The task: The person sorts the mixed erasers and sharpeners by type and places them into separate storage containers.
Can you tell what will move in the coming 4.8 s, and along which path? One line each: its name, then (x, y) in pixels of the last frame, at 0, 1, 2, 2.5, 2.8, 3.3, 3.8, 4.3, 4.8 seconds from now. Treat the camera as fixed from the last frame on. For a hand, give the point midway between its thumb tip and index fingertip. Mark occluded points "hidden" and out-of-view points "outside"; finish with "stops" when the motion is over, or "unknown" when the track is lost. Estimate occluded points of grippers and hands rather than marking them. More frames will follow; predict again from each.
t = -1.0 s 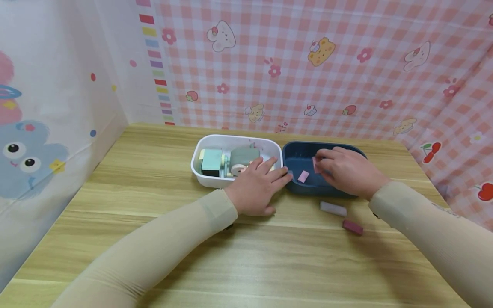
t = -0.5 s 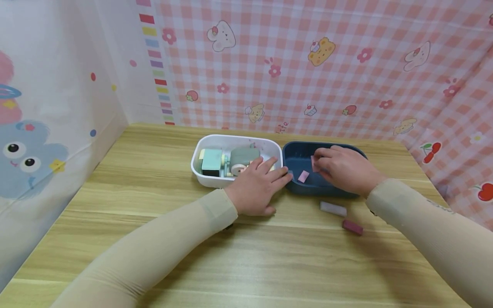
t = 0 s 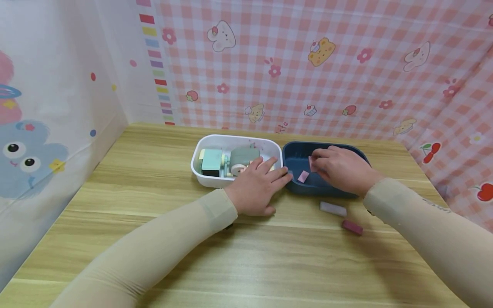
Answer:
small salmon-pink eraser: (311, 163) (320, 181) stops
right hand: (310, 170) (311, 174) (321, 189) (332, 214) (336, 225) (340, 227) (340, 227) (340, 229) (341, 231)

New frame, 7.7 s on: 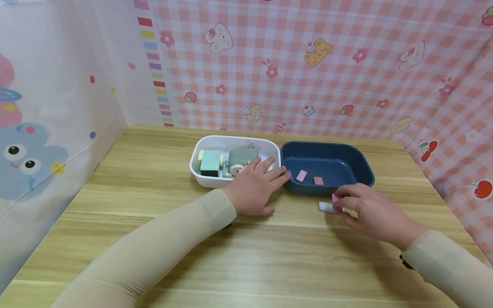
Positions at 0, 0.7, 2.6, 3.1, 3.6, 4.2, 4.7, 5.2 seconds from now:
magenta eraser: (337, 202) (334, 197) (330, 176) (325, 171) (321, 166) (318, 164) stops
right hand: (330, 211) (328, 204) (324, 185) (321, 178) (317, 174) (314, 171) stops

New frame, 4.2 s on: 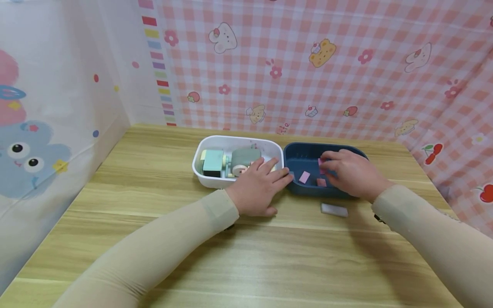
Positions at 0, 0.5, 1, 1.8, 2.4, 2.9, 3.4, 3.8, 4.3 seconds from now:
magenta eraser: (321, 165) (322, 165) (321, 164) (315, 179) stops
right hand: (317, 173) (318, 172) (317, 172) (318, 171) (321, 179) (327, 206) (330, 214) (327, 222) (325, 222)

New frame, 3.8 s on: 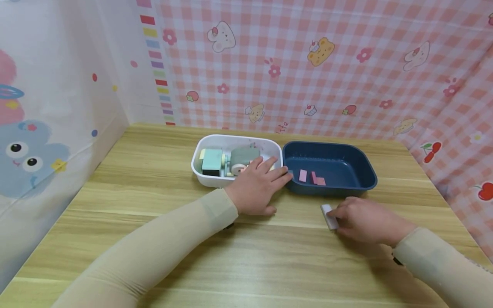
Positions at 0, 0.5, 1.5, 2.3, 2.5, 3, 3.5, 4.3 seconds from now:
long white eraser: (330, 216) (328, 216) (328, 216) (327, 210) (326, 208) (324, 203) (323, 197) (322, 190)
right hand: (326, 221) (324, 221) (324, 222) (322, 217) (321, 215) (320, 210) (319, 204) (318, 198)

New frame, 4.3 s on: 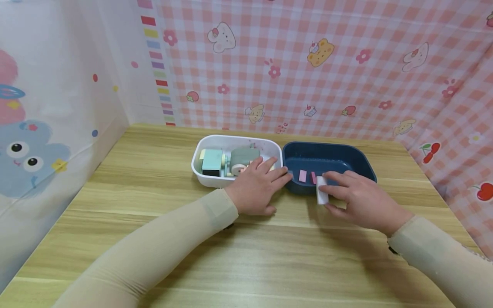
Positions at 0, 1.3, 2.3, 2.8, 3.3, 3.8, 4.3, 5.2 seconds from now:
long white eraser: (322, 190) (324, 178) (323, 166) (321, 162) (317, 159) (312, 157) (309, 158) (307, 158)
right hand: (318, 198) (319, 185) (319, 173) (317, 170) (313, 167) (310, 164) (307, 163) (304, 164)

